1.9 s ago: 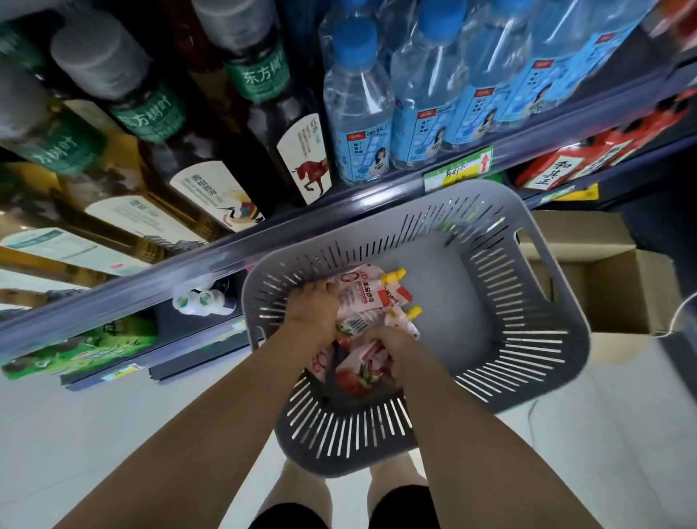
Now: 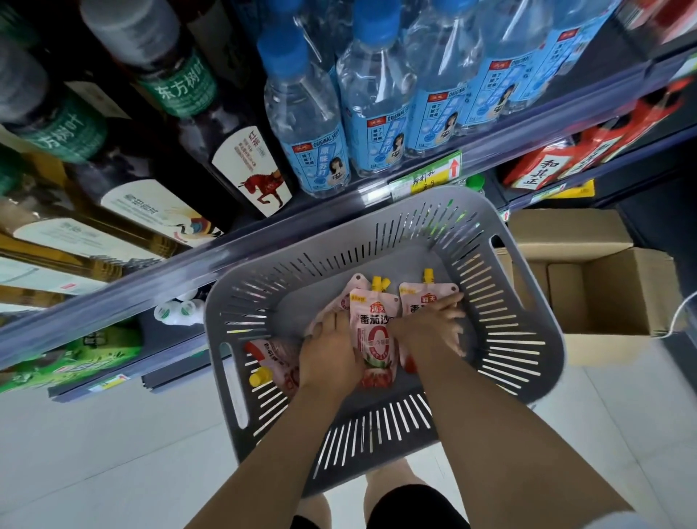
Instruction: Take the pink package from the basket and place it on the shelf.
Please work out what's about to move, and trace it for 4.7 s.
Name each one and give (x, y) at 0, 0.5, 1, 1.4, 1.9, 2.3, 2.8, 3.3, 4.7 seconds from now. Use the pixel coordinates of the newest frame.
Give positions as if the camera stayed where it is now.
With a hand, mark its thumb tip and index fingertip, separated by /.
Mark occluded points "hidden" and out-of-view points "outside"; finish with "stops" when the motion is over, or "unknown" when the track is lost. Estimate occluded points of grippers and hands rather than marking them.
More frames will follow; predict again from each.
pink ketchup pouch with yellow cap: (374, 336) (375, 329) (401, 361) (411, 357) (312, 406) hidden hidden hidden hidden
pink ketchup pouch with yellow cap: hidden (420, 320) (423, 310) (438, 292) (435, 317) (231, 345) hidden hidden hidden
left hand: (358, 344)/(345, 307) (399, 361)/(362, 308) (414, 382)/(386, 301) (411, 391)/(404, 298) (350, 432)/(310, 306) unknown

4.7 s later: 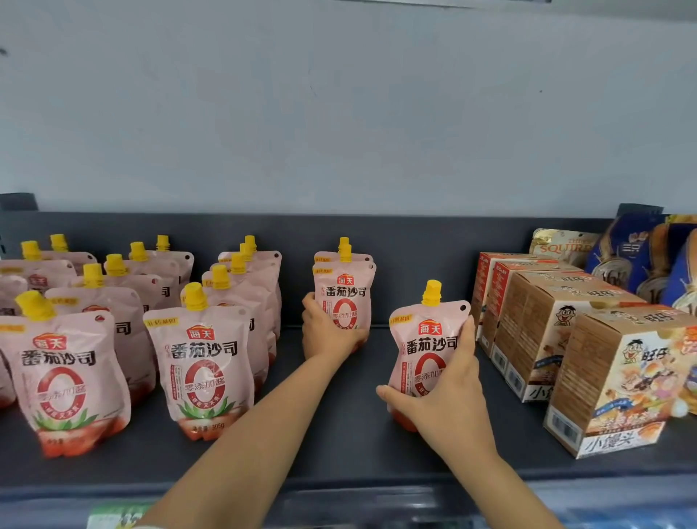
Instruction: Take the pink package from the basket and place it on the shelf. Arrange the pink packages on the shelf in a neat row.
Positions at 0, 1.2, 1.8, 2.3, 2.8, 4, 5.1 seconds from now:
pink ketchup pouch with yellow cap: (344, 297) (340, 270) (344, 275) hidden hidden hidden hidden
pink ketchup pouch with yellow cap: (427, 360) (340, 310) (339, 327) stops
left hand: (367, 327)/(316, 296) (334, 359)/(312, 293) (358, 379)/(320, 313) outside outside outside outside
right hand: (377, 387)/(475, 313) (312, 320)/(375, 283) (366, 369)/(404, 317) outside outside outside outside

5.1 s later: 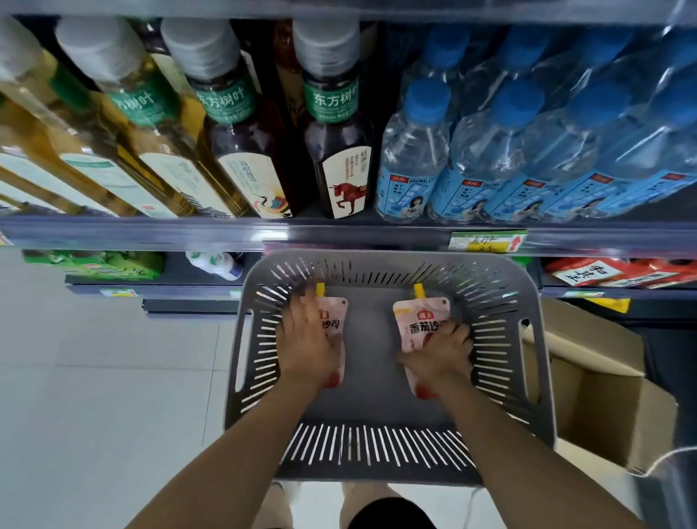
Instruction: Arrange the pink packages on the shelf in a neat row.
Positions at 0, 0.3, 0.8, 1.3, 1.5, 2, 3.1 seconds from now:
pink ketchup pouch with yellow cap: (425, 341) (420, 345) (429, 357) (317, 437) hidden hidden hidden
pink ketchup pouch with yellow cap: (328, 338) (323, 339) (329, 357) hidden hidden hidden hidden
left hand: (338, 332)/(305, 286) (353, 356)/(298, 315) (355, 388)/(311, 310) unknown
right hand: (395, 356)/(451, 321) (390, 360)/(446, 323) (387, 363)/(479, 330) (263, 339)/(557, 300) unknown

